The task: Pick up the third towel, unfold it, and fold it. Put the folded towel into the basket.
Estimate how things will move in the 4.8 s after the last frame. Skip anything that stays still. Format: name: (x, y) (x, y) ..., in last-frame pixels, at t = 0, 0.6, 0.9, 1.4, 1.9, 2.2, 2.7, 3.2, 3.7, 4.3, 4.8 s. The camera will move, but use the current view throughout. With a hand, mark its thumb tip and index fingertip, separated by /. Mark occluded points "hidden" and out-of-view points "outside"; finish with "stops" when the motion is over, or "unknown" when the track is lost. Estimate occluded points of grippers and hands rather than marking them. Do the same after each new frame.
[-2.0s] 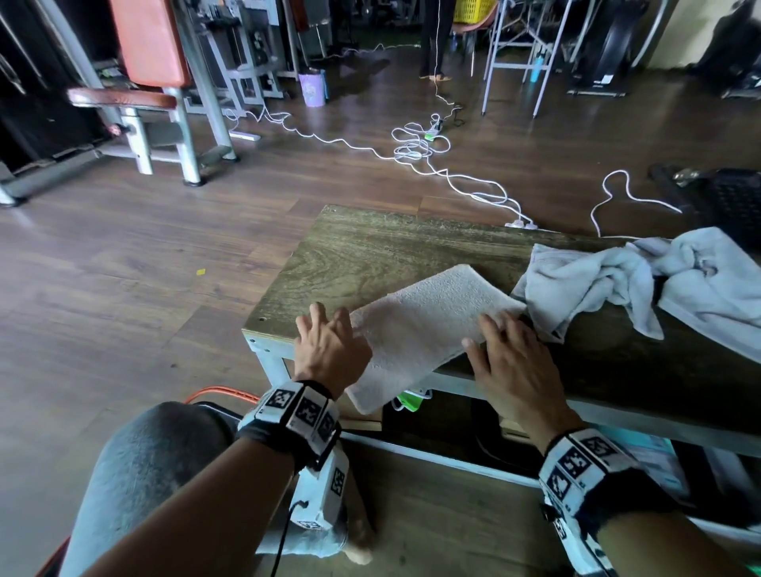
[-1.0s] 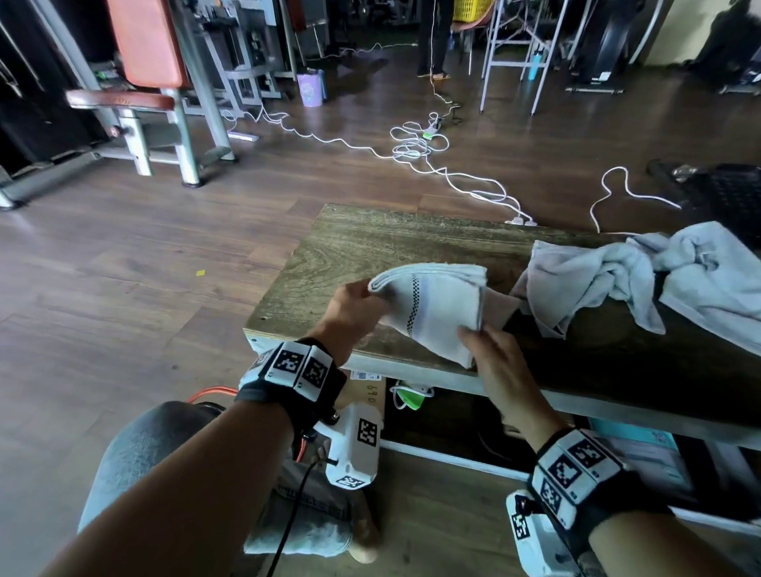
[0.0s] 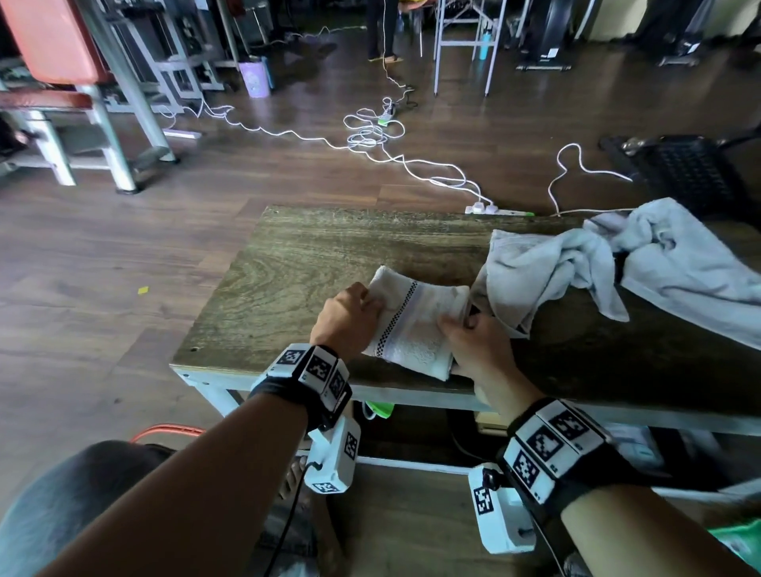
white towel with checkered stripe: (417, 322) (417, 328) (413, 329) (410, 324) (405, 329) (400, 331) (395, 333) (401, 348) (398, 371) (227, 331) outside
left hand: (378, 301)/(370, 300) (376, 306)/(363, 314) (372, 298)/(355, 296) (402, 317)/(403, 287) (379, 299)/(369, 263) (395, 322)/(387, 291) (382, 323)/(369, 290) (370, 329)/(337, 314) (357, 333)/(341, 334) (200, 247)/(229, 217) outside
right hand: (441, 314)/(442, 329) (447, 332)/(459, 333) (448, 333)/(457, 331) (409, 320)/(420, 291) (413, 325)/(444, 305) (403, 331)/(398, 298) (402, 330)/(433, 292) (416, 342)/(448, 304) (428, 377)/(449, 345) (343, 307)/(335, 271) (71, 291)/(33, 255)

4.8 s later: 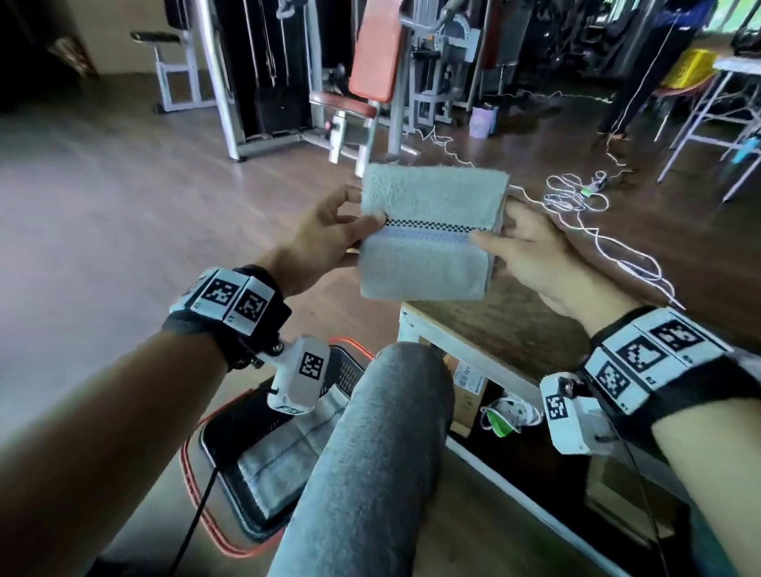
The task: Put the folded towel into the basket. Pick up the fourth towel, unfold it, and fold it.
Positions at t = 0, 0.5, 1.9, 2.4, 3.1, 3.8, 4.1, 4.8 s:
white towel with checkered stripe: (429, 232) (348, 328) (286, 437) (326, 396) hidden hidden hidden hidden
white towel with checkered stripe: (730, 386) (730, 386) (730, 386) (730, 386) (730, 386) (702, 374) (647, 375) (627, 383)
left hand: (386, 215)/(378, 211) (323, 343)/(317, 334) (271, 434)/(272, 434) (362, 321)/(367, 326) (671, 373)/(663, 381) (690, 361)/(665, 349) (699, 345)/(732, 333) (687, 350)/(660, 347)
right hand: (472, 236)/(469, 215) (372, 328)/(384, 305) (329, 384)/(326, 392) (398, 312)/(399, 322) (734, 379)/(726, 387) (735, 416)/(739, 420) (741, 384)/(760, 353) outside

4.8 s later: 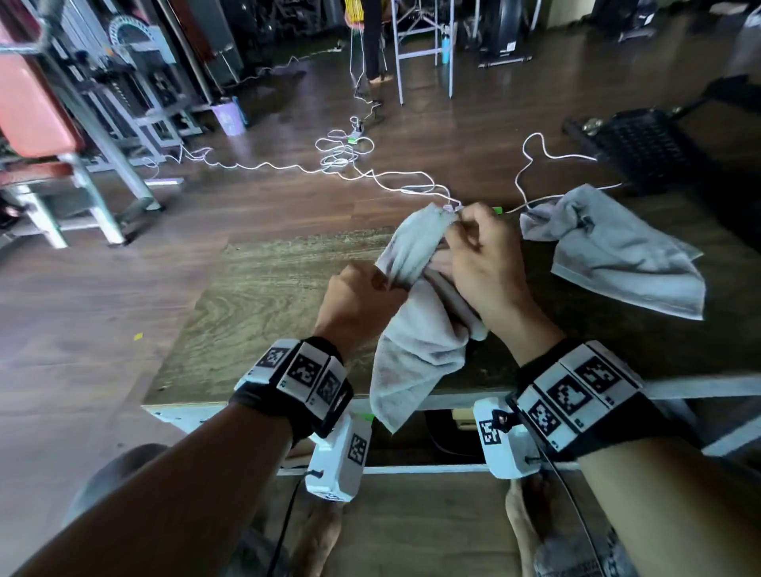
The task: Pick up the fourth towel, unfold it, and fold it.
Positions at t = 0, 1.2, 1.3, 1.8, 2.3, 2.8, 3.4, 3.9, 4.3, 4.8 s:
white towel with checkered stripe: (420, 315) (418, 272) (427, 273) (411, 318) (398, 304) (398, 300) (418, 311) (443, 312) (431, 323) (412, 314)
left hand: (399, 288)/(379, 298) (343, 281)/(327, 270) (327, 284)/(312, 293) (405, 293)/(396, 277) (340, 288)/(351, 258) (336, 274)/(339, 266) (378, 271)/(376, 272) (460, 328)/(435, 300) (438, 269)/(445, 277) (395, 288)/(392, 287)
right hand: (448, 224)/(443, 229) (485, 215)/(469, 200) (501, 219)/(484, 199) (412, 274)/(423, 273) (425, 292)/(451, 291) (444, 300)/(462, 292) (446, 291)/(470, 295) (449, 255)/(455, 246) (471, 265)/(444, 235) (498, 243)/(492, 234)

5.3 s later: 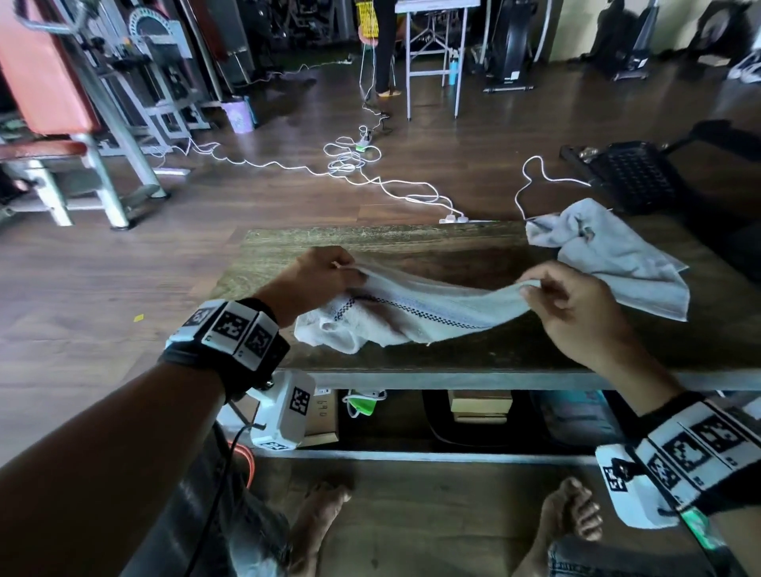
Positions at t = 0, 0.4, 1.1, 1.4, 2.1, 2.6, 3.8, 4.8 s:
white towel with checkered stripe: (404, 312) (393, 286) (396, 200) (388, 156) (395, 188) (406, 257) (412, 309) (412, 295)
left hand: (363, 276)/(357, 274) (327, 246)/(325, 269) (369, 165)/(363, 180) (330, 135)/(327, 155) (319, 174)/(310, 189) (313, 253)/(308, 265) (324, 259)/(330, 254) (389, 240)/(388, 227)
right hand: (525, 290)/(518, 289) (495, 240)/(490, 244) (417, 195)/(412, 195) (472, 120)/(465, 126) (480, 155)/(476, 155) (527, 247)/(524, 250) (510, 234)/(508, 241) (441, 237)/(441, 232)

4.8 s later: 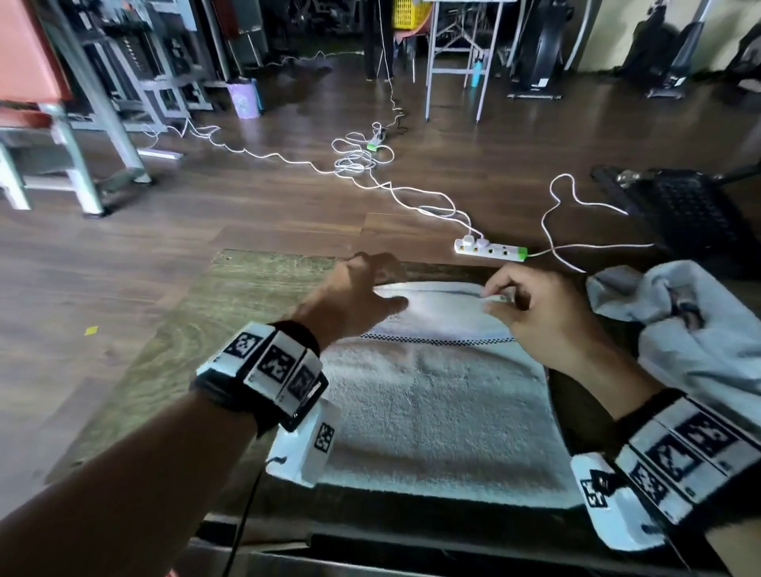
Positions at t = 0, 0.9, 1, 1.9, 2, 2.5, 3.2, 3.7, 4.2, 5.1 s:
white towel with checkered stripe: (434, 393) (457, 452) (458, 444) (455, 442) (457, 442) (457, 441) (461, 445) (456, 444) (461, 449) (461, 427)
left hand: (406, 303)/(405, 281) (488, 383)/(478, 374) (472, 367)/(464, 362) (482, 367)/(477, 361) (484, 367)/(480, 362) (484, 369)/(478, 365) (478, 371)/(474, 370) (479, 372)/(486, 357) (488, 377)/(483, 375) (467, 395)/(440, 384)
right hand: (484, 306)/(486, 303) (498, 394)/(500, 362) (496, 366)/(487, 343) (510, 367)/(498, 357) (512, 367)/(502, 358) (511, 364)/(502, 359) (502, 369)/(497, 365) (503, 372)/(496, 362) (491, 380)/(493, 375) (543, 342)/(540, 339)

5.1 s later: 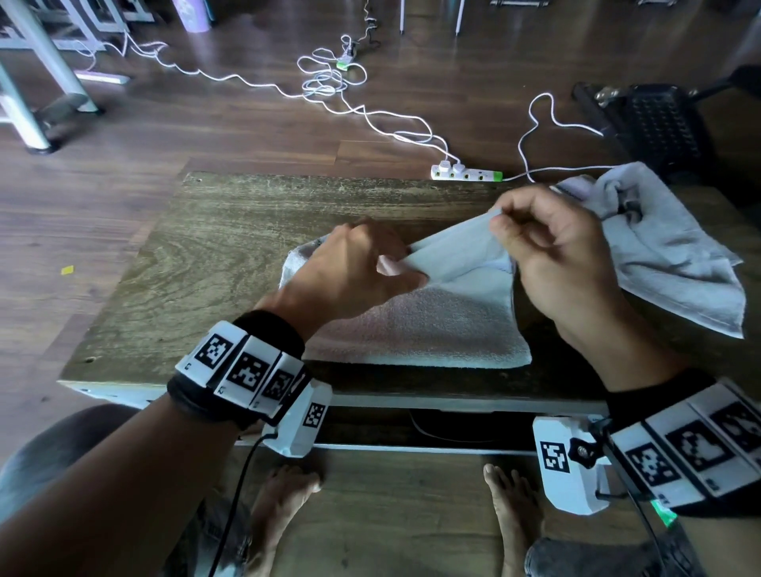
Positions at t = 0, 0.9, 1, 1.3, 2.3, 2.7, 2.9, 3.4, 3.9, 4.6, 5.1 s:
white towel with checkered stripe: (422, 303) (409, 301) (410, 303) (419, 306) (410, 264) (433, 83) (442, 198) (401, 340) (397, 307) (390, 309) (402, 248)
left hand: (427, 277)/(406, 273) (262, 254)/(258, 247) (262, 260)/(257, 250) (277, 276)/(266, 259) (214, 120)/(216, 131) outside (231, 167)/(234, 182) (277, 307)/(270, 311) (297, 263)/(296, 261) (293, 265)/(282, 268) (271, 188)/(269, 186)
right hand: (491, 224)/(488, 220) (570, 211)/(563, 209) (572, 215)/(564, 212) (584, 221)/(575, 219) (630, 99)/(612, 119) outside (654, 173)/(643, 186) (549, 307)/(547, 322) (491, 251)/(495, 260) (475, 262)/(476, 262) (541, 203)/(538, 206)

